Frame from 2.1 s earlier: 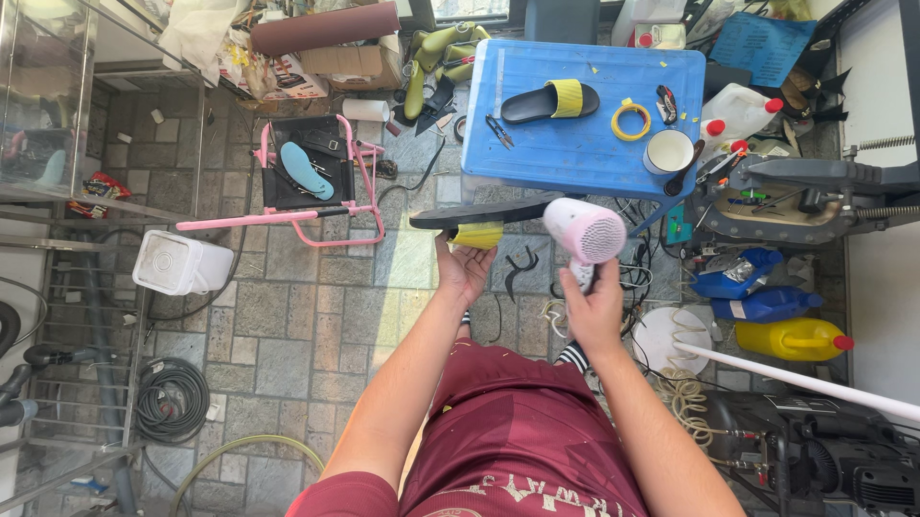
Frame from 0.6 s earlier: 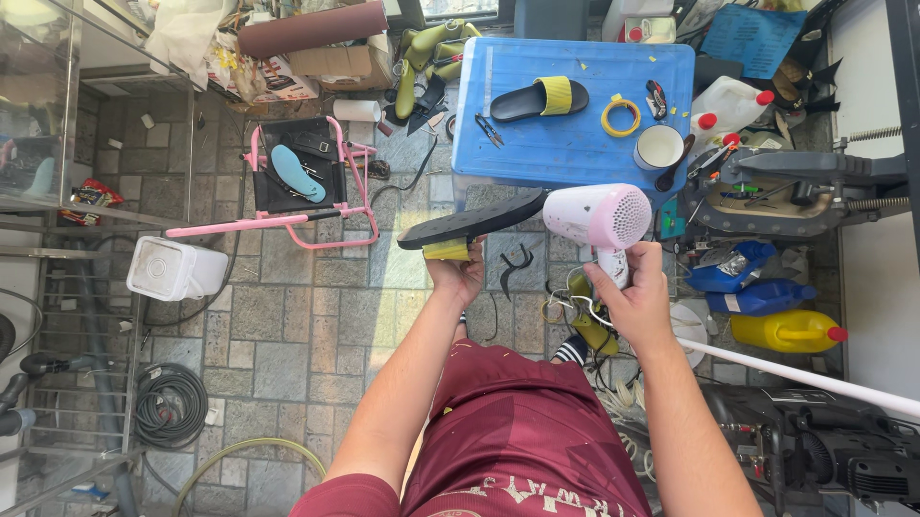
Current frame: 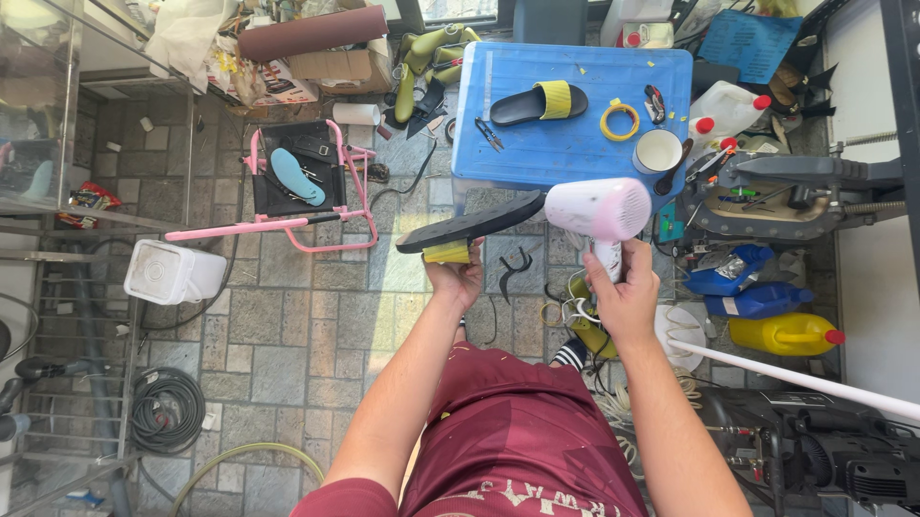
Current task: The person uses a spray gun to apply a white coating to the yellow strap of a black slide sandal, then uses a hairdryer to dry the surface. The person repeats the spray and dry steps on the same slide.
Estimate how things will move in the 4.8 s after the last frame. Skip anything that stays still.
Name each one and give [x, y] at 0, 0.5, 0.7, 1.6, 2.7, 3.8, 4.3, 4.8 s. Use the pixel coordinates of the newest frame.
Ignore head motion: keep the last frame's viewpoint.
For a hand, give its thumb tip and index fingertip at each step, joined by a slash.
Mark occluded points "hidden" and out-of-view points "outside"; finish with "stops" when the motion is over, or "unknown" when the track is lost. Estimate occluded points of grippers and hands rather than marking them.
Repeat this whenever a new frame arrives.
black slide sandal with yellow strap: [467, 228] [424, 254] [412, 264] [385, 275] [564, 243] [629, 232] [596, 239] [583, 200]
pink and white hairdryer: [598, 214] [607, 212] [596, 201] [570, 136] [607, 156] stops
left hand: [429, 242]/[474, 239] [405, 260]/[411, 261] [408, 264]/[393, 258] [373, 280]/[374, 278] [549, 253]/[549, 236] [619, 243]/[624, 217] [587, 250]/[586, 222] [575, 220]/[575, 186]
right hand: [591, 256]/[614, 240] [604, 247]/[610, 258] [590, 232]/[597, 242] [533, 177]/[559, 158] [814, 492]/[841, 506] outside outside outside

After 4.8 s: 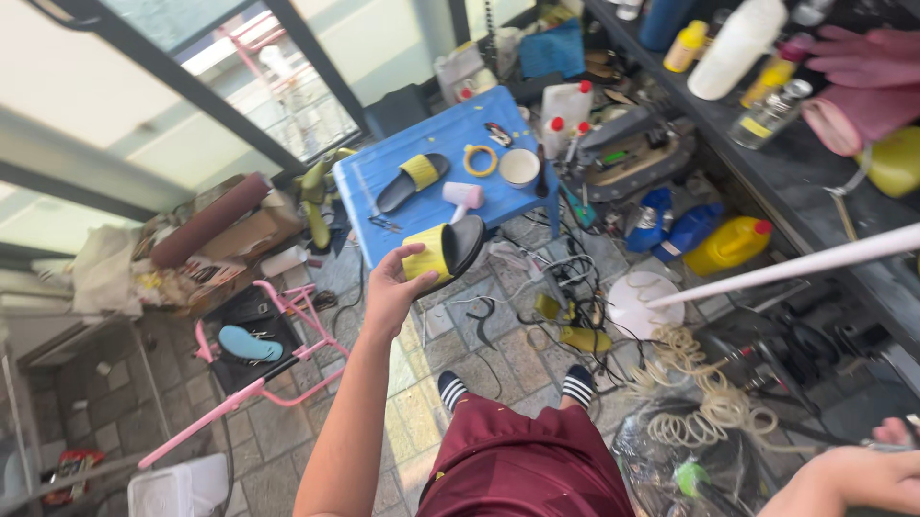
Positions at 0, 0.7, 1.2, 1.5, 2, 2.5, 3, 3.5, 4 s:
black slide sandal with yellow strap: [434, 256] [334, 305] [347, 309] [394, 269] [422, 265] [399, 271] [388, 277] [382, 281] [379, 282]
metal spray gun with cup: [824, 394] [513, 312] [457, 301] [519, 271] [541, 257] [495, 278] [477, 288] [477, 291] [470, 296]
left hand: [435, 275]/[424, 247] [337, 307]/[325, 290] [353, 299]/[339, 284] [405, 263]/[385, 247] [429, 250]/[407, 237] [406, 259]/[386, 246] [383, 266]/[371, 253] [376, 268]/[362, 256] [374, 269]/[360, 257]
right hand: outside/[909, 420] [528, 330]/[526, 305] [478, 315]/[475, 311] [518, 284]/[525, 290] [526, 265]/[539, 270] [495, 288]/[507, 294] [477, 298]/[488, 306] [473, 291]/[496, 298] [470, 302]/[489, 309]

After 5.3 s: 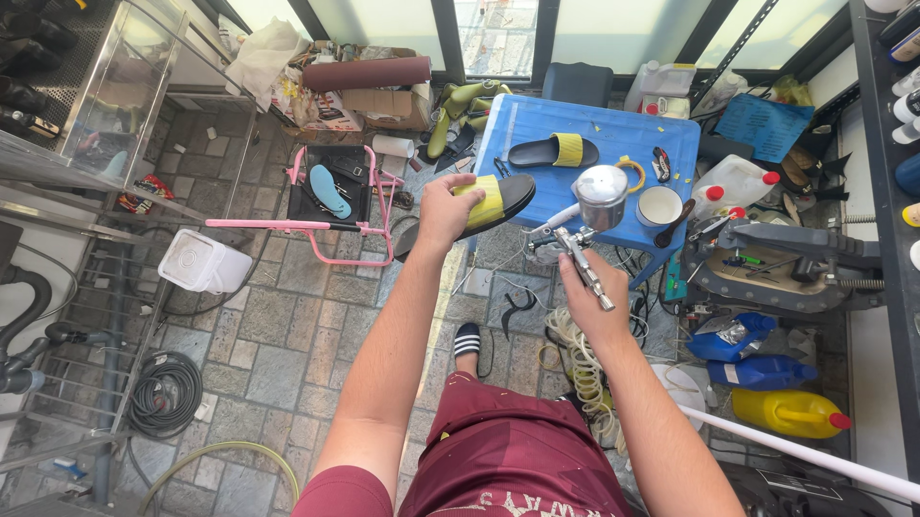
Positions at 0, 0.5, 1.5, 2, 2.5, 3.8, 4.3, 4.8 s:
black slide sandal with yellow strap: [476, 208] [476, 208] [464, 209] [473, 229] stops
metal spray gun with cup: [581, 244] [566, 252] [584, 251] [568, 233] [559, 235] [554, 248] [565, 241] [563, 247]
left hand: [481, 193]/[473, 177] [480, 193]/[471, 177] [468, 226]/[454, 212] [477, 209]/[469, 202] [482, 211]/[473, 203] [485, 214]/[477, 204] stops
right hand: [563, 257]/[569, 270] [550, 270]/[555, 277] [564, 261]/[573, 273] [547, 247]/[558, 255] [543, 252]/[548, 257] [535, 266]/[540, 266] [547, 256]/[556, 265] [543, 265]/[552, 279]

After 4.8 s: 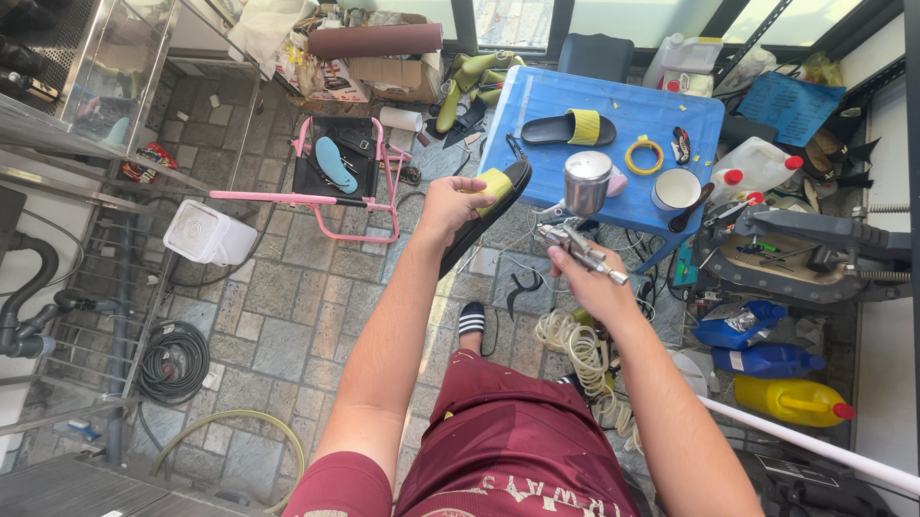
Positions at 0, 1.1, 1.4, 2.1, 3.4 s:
black slide sandal with yellow strap: [487, 208] [490, 218] [490, 218] [502, 210] [517, 214]
metal spray gun with cup: [574, 233] [567, 232] [559, 238] [589, 246] [591, 240]
left hand: [492, 202]/[485, 189] [481, 181]/[490, 188] [478, 181]/[490, 187] [488, 184]/[495, 176] [511, 237]/[484, 214]
right hand: [553, 251]/[561, 265] [557, 253]/[562, 260] [550, 262]/[557, 270] [531, 272]/[558, 266] [533, 266]/[559, 256]

